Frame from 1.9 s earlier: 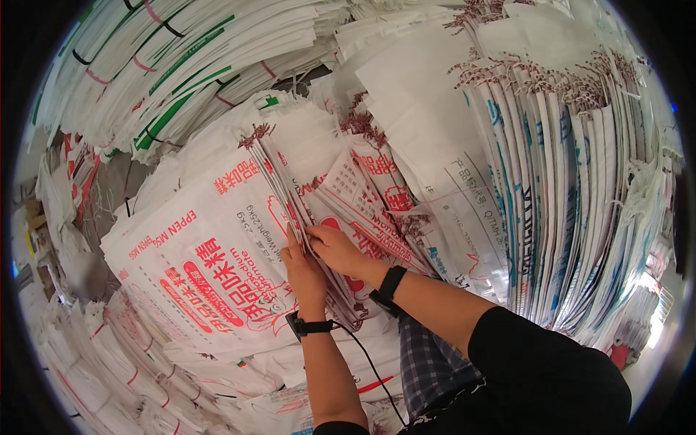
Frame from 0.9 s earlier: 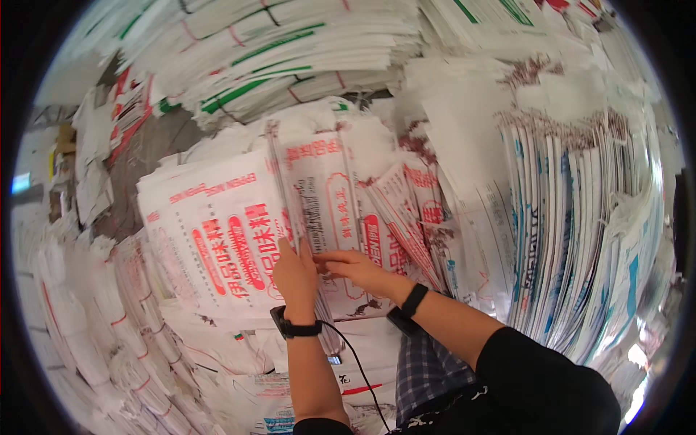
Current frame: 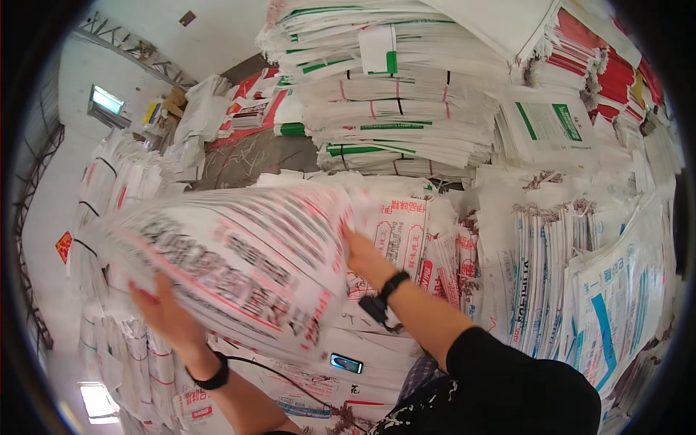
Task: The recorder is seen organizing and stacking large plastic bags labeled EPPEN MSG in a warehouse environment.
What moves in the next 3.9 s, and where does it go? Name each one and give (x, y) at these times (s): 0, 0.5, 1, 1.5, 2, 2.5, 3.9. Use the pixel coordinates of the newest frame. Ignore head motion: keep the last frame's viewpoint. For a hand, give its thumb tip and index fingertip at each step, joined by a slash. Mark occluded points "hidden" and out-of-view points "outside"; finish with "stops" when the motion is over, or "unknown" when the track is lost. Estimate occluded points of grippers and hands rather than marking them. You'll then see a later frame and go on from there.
stack of white EPPEN MSG bags with red print: (234, 261) (324, 282) (365, 304) (338, 318) (251, 266) (347, 258) (354, 252)
left hand: (154, 274)/(136, 267) (287, 380)/(279, 376) (305, 378)/(299, 373) (219, 369)/(211, 357) (241, 388)/(238, 375) (360, 334)/(362, 332) (383, 320)/(389, 307)
right hand: (342, 221)/(330, 224) (389, 265)/(393, 264) (423, 306)/(427, 304) (375, 256)/(384, 259) (296, 193)/(287, 204) (420, 296)/(419, 292) (421, 305)/(424, 290)

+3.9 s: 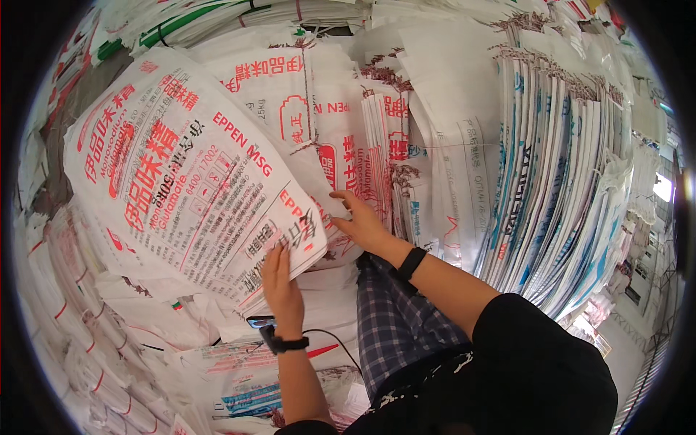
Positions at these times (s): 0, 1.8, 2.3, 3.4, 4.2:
stack of white EPPEN MSG bags with red print: (194, 176) (192, 172) (176, 177) (186, 222) (173, 220)
left hand: (287, 272)/(286, 250) (303, 269)/(286, 246) (256, 275)/(248, 266) (147, 320)/(152, 316) (165, 339)/(156, 326)
right hand: (336, 221)/(334, 194) (297, 184)/(287, 176) (302, 180)/(298, 171) (273, 192)/(266, 161) (288, 231)/(287, 218)

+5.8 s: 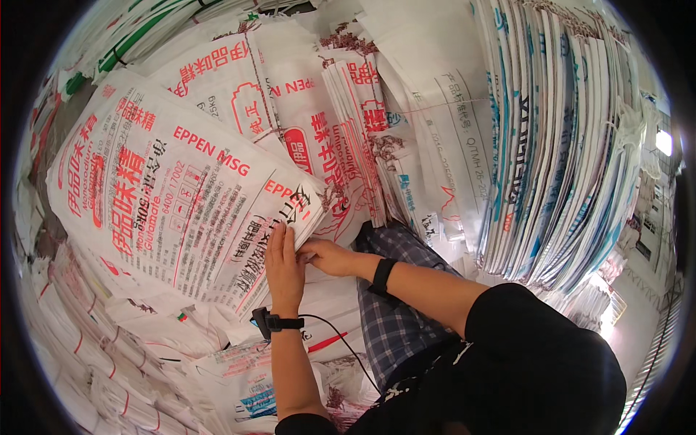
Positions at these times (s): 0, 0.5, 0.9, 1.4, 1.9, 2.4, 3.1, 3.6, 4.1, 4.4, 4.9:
stack of white EPPEN MSG bags with red print: (179, 196) (182, 196) (181, 194) (186, 191) (183, 194) (179, 203) (172, 199) (171, 199) (173, 196) (166, 196) (158, 212)
left hand: (294, 255)/(289, 231) (286, 263)/(283, 243) (292, 253)/(287, 232) (256, 313)/(255, 292) (266, 303)/(267, 302) (308, 267)/(291, 249) (280, 265)/(260, 255) (286, 270)/(274, 250) (308, 267)/(284, 246) (277, 276)/(256, 269) (179, 330)/(164, 328)
right hand: (306, 261)/(295, 255) (323, 194)/(322, 185) (310, 193)/(305, 192) (327, 225)/(325, 219) (324, 224)/(328, 214) (321, 206)/(310, 215) (318, 225)/(310, 189) (323, 221)/(322, 200) (318, 231)/(319, 217) (293, 239)/(289, 232) (305, 153)/(281, 143)

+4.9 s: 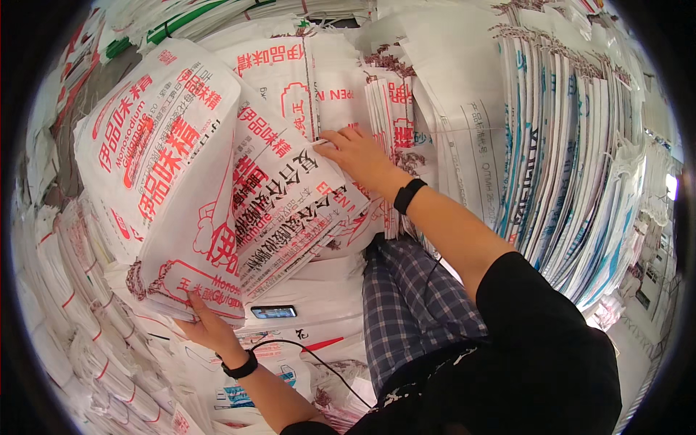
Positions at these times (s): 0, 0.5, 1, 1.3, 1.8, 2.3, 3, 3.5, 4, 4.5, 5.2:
stack of white EPPEN MSG bags with red print: (196, 179) (177, 187) (180, 184) (199, 181) (212, 165) (227, 164) (226, 162) (226, 183) (224, 182) (192, 235) outside
left hand: (188, 295)/(172, 292) (119, 297)/(107, 297) (120, 295)/(107, 293) (126, 265)/(114, 262) (287, 255)/(290, 219) (337, 224)/(342, 201) (338, 230)/(340, 203) (318, 269)/(292, 276) (268, 296)/(273, 279) (227, 390)/(220, 370) unknown
right hand: (339, 156)/(319, 143) (253, 193)/(253, 183) (342, 223)/(333, 216) (274, 278)/(273, 268) (320, 245)/(320, 249) (353, 203)/(351, 195) (376, 195)/(379, 181) (362, 189)/(360, 189) (372, 224)/(373, 223) (288, 179)/(282, 164) (200, 285)/(196, 297)

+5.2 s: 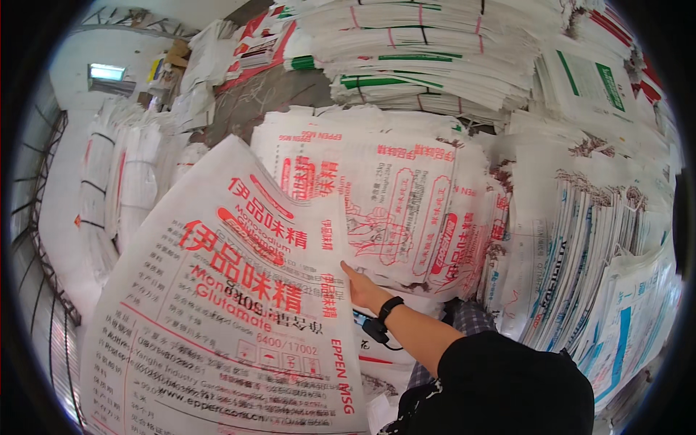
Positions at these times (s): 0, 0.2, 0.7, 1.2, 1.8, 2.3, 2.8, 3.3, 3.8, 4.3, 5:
stack of white EPPEN MSG bags with red print: (228, 310) (200, 330) (208, 434) outside outside outside outside outside outside outside outside
right hand: (340, 264)/(329, 270) (299, 281)/(292, 286) (254, 307)/(252, 295) (142, 400)/(142, 398) (260, 420)/(251, 411) (254, 416)/(249, 414) (253, 414)/(250, 411) (244, 411)/(243, 403) (243, 405)/(241, 395) (240, 404)/(240, 400) (238, 403)/(233, 398)

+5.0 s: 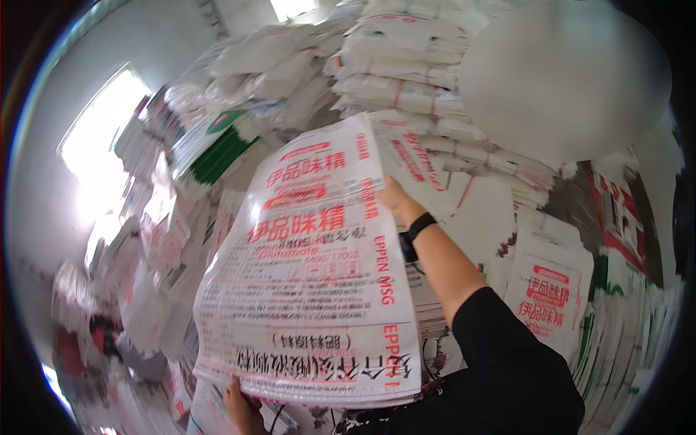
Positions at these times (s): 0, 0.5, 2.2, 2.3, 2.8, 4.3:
stack of white EPPEN MSG bags with red print: (307, 261) (298, 285) (295, 300) (307, 284) (311, 266) hidden
left hand: (229, 375)/(241, 380) (229, 374)/(245, 389) (200, 356)/(202, 341) (205, 358)/(206, 341) (309, 393)/(310, 391) (437, 364)/(435, 359)
right hand: (376, 190)/(378, 180) (415, 297)/(407, 274) (423, 347)/(421, 321) (420, 350)/(419, 319) (449, 355)/(444, 345) (512, 396)/(509, 400)

